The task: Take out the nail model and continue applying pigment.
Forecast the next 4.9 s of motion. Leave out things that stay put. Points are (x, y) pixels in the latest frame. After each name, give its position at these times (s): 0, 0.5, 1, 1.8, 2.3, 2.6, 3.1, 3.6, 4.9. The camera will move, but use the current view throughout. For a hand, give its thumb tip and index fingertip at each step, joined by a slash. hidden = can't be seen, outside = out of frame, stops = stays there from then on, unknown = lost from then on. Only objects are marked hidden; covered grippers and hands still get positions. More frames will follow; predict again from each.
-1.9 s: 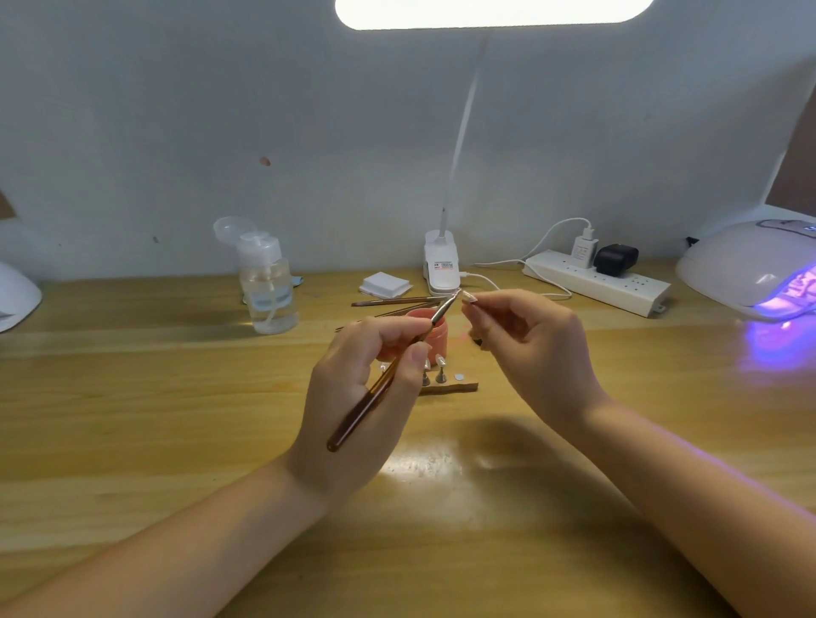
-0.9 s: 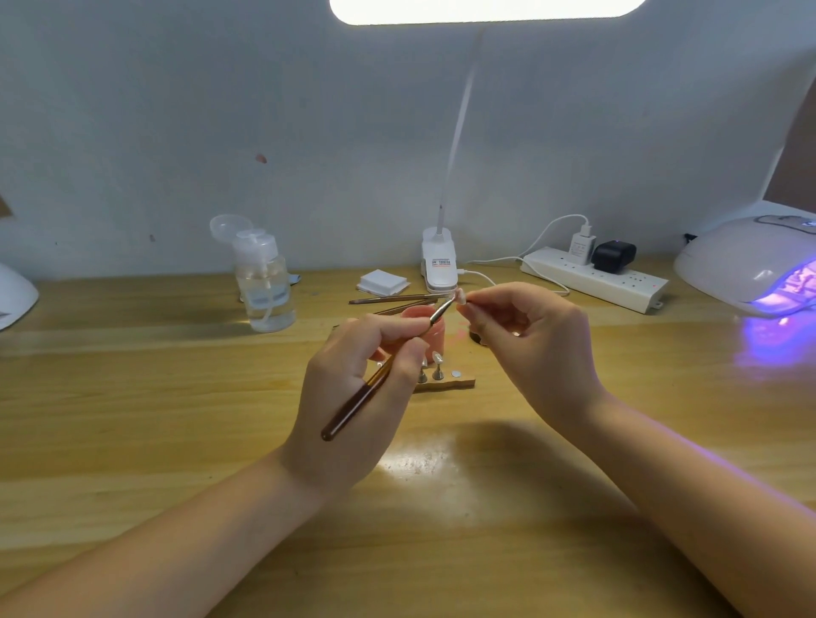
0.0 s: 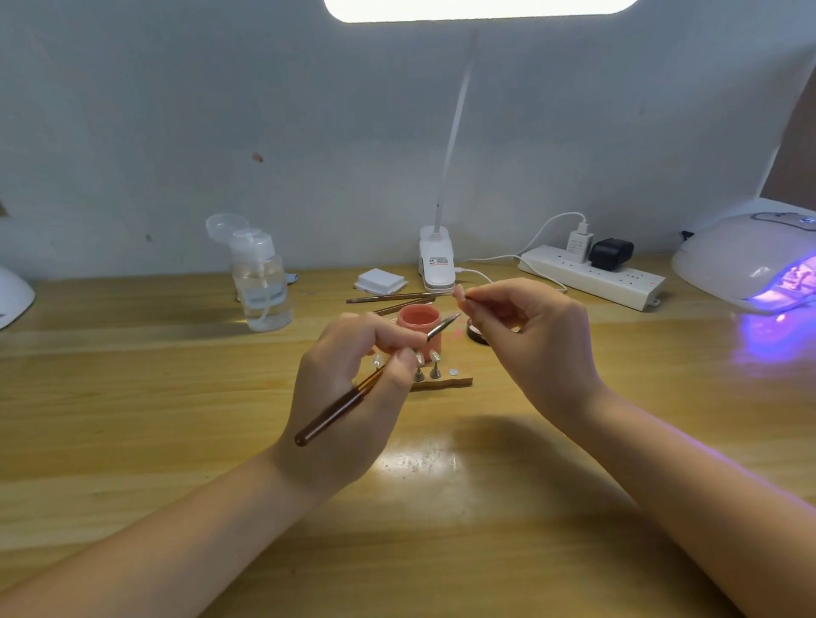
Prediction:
copper-handled nail brush: (375, 377) (378, 366) (382, 372) (382, 347) (379, 364) (387, 363) (358, 309) (401, 278) (390, 366)
nail tip on small metal stand: (460, 296) (456, 299) (456, 300) (466, 283) (467, 285) (466, 287) (476, 317) (463, 331) (469, 306)
left hand: (410, 343)/(430, 336) (415, 331)/(429, 318) (418, 343)/(436, 334) (410, 315)/(441, 302) (412, 327)/(441, 313) (422, 329)/(450, 317) (386, 292)/(403, 295) (412, 286)/(409, 291) (426, 338)/(440, 318)
right hand: (466, 304)/(466, 288) (466, 305)/(464, 291) (465, 304)/(463, 290) (472, 290)/(465, 275) (477, 287)/(472, 273) (476, 290)/(473, 276) (480, 325)/(477, 313) (468, 335)/(466, 330) (478, 316)/(476, 301)

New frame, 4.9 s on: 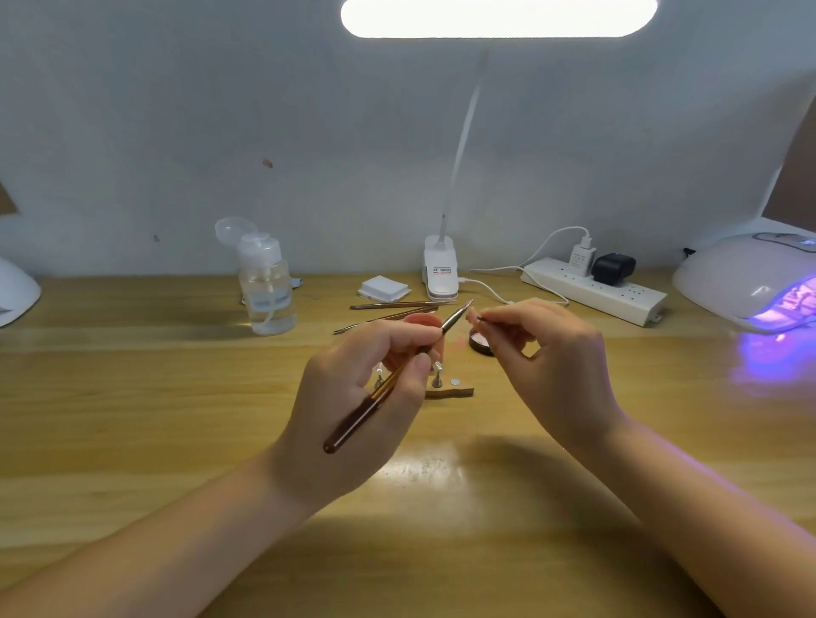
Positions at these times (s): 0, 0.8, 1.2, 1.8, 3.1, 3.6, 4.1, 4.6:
copper-handled nail brush: (395, 376) (396, 390) (399, 382) (385, 396) (382, 390) (392, 381) (390, 379) (364, 295)
nail tip on small metal stand: (473, 317) (474, 319) (471, 316) (473, 319) (469, 328) (470, 326) (468, 328) (471, 339)
left hand: (431, 349)/(445, 330) (426, 361)/(448, 345) (428, 357)/(454, 339) (422, 363)/(447, 356) (418, 364)/(443, 361) (429, 355)/(449, 351) (425, 355)/(446, 350) (396, 289)/(407, 307)
right hand: (482, 328)/(480, 313) (483, 325)/(481, 311) (481, 325)/(480, 312) (482, 327)/(481, 315) (479, 335)/(474, 321) (479, 335)/(474, 322) (480, 335)/(474, 322) (477, 349)/(475, 340)

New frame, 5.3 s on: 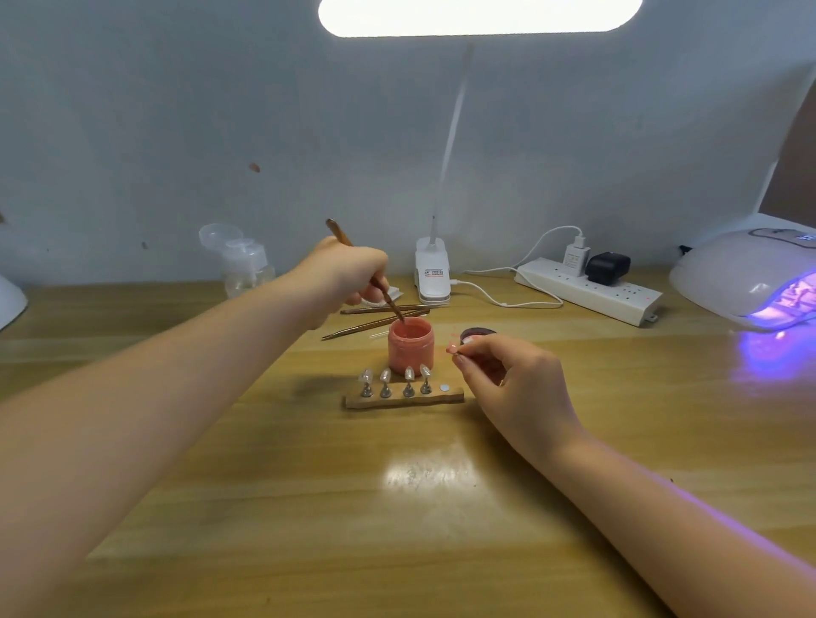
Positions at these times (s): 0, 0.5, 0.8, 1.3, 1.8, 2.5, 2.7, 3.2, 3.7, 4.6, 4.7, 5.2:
copper-handled nail brush: (367, 270) (325, 289) (321, 319) (375, 405) (376, 420) (370, 418) (376, 404) (364, 424) (368, 409) (370, 417) (376, 406) (376, 420)
left hand: (375, 274)/(386, 288) (333, 289)/(352, 301) (351, 297)/(372, 299) (403, 386)/(423, 361) (402, 394)/(421, 379) (397, 396)/(417, 384) (403, 387)/(423, 363) (392, 398)/(413, 393) (395, 384)/(417, 367) (396, 394)/(414, 380) (404, 387)/(421, 368) (405, 398)/(422, 385)

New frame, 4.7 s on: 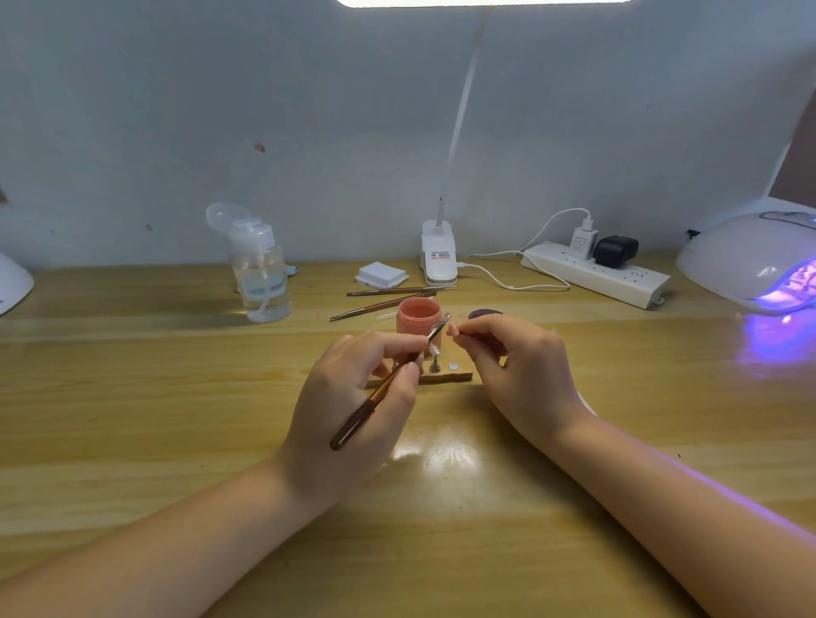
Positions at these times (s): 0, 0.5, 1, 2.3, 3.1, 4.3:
copper-handled nail brush: (389, 381) (389, 395) (390, 382) (393, 384) (381, 399) (339, 351)
left hand: (417, 362)/(433, 344) (418, 373)/(433, 361) (419, 366)/(435, 350) (420, 367)/(438, 349) (410, 370)/(427, 364) (366, 335)/(378, 322)
right hand: (462, 338)/(457, 326) (463, 339)/(457, 329) (463, 338)/(459, 329) (462, 339)/(459, 329) (462, 338)/(458, 329) (457, 343)/(462, 346)

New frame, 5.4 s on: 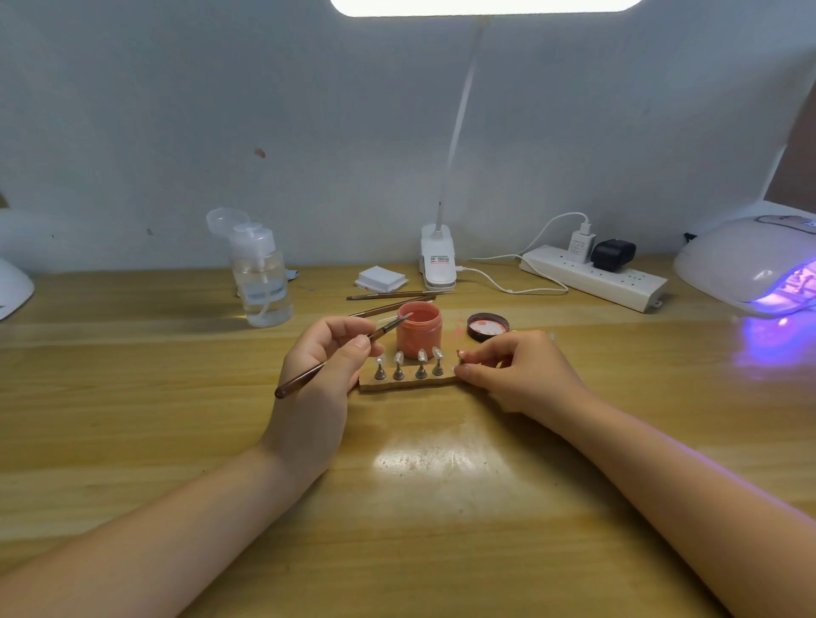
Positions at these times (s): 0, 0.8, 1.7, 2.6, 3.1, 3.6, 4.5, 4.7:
copper-handled nail brush: (343, 354) (360, 352) (354, 297) (386, 254) (350, 260) (350, 301) (377, 364) (383, 354)
nail tip on small metal stand: (460, 361) (477, 354) stops
nail tip on small metal stand: (437, 363) (455, 356) (459, 347) (457, 348) (459, 344) (470, 322) (467, 293) (466, 293)
wooden nail display base: (416, 381) (432, 375) stops
left hand: (366, 341)/(380, 328) (381, 341)/(393, 332) (373, 294)/(386, 302) (397, 255)/(401, 269) (363, 257)/(373, 272) (384, 290)/(392, 272) (390, 341)/(412, 306) (415, 330)/(430, 318)
right hand: (452, 365)/(455, 361) (450, 352)/(456, 357) (457, 355)/(456, 349) (457, 357)/(455, 353) (463, 354)/(458, 347) (467, 337)/(465, 330) (472, 308)/(469, 289) (469, 310)/(465, 290)

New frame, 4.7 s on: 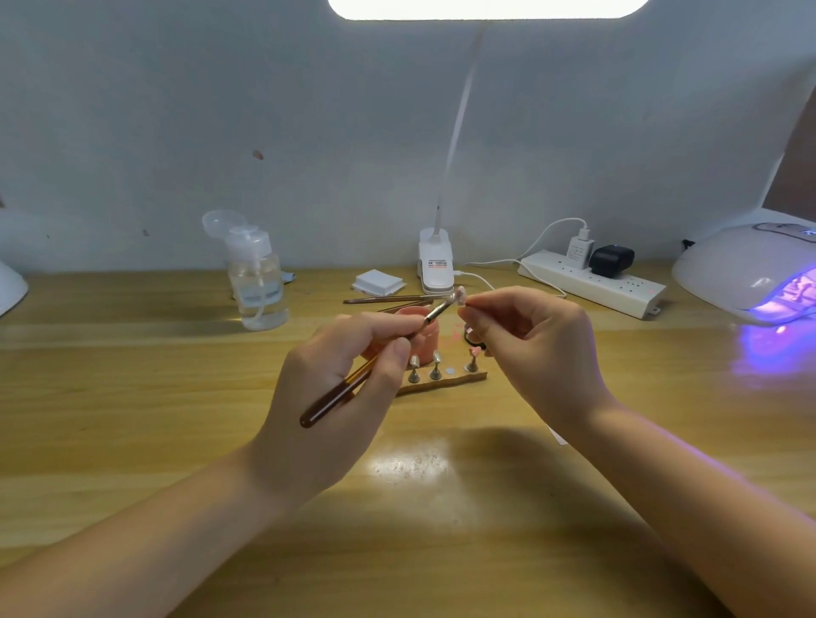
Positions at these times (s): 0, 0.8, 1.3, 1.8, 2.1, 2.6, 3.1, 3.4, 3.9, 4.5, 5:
copper-handled nail brush: (377, 361) (362, 373) (390, 359) (378, 367) (375, 373) (344, 308) (397, 269) (390, 266) (352, 251) (328, 279) (311, 298)
nail tip on small metal stand: (462, 299) (465, 305) (465, 311) (465, 313) (465, 313) (461, 335) (457, 339) stops
left hand: (410, 336)/(425, 324) (393, 346)/(423, 344) (426, 343)/(442, 326) (416, 333)/(439, 320) (403, 348)/(433, 343) (378, 289)/(381, 309) (408, 278)/(397, 292) (404, 275)/(403, 291) (366, 251)/(367, 264) (341, 263)/(343, 284) (325, 278)/(331, 296)
right hand: (466, 316)/(462, 296) (467, 320)/(462, 308) (469, 329)/(463, 313) (471, 331)/(464, 313) (471, 330)/(465, 314) (466, 348)/(461, 337) (463, 350)/(458, 340) stops

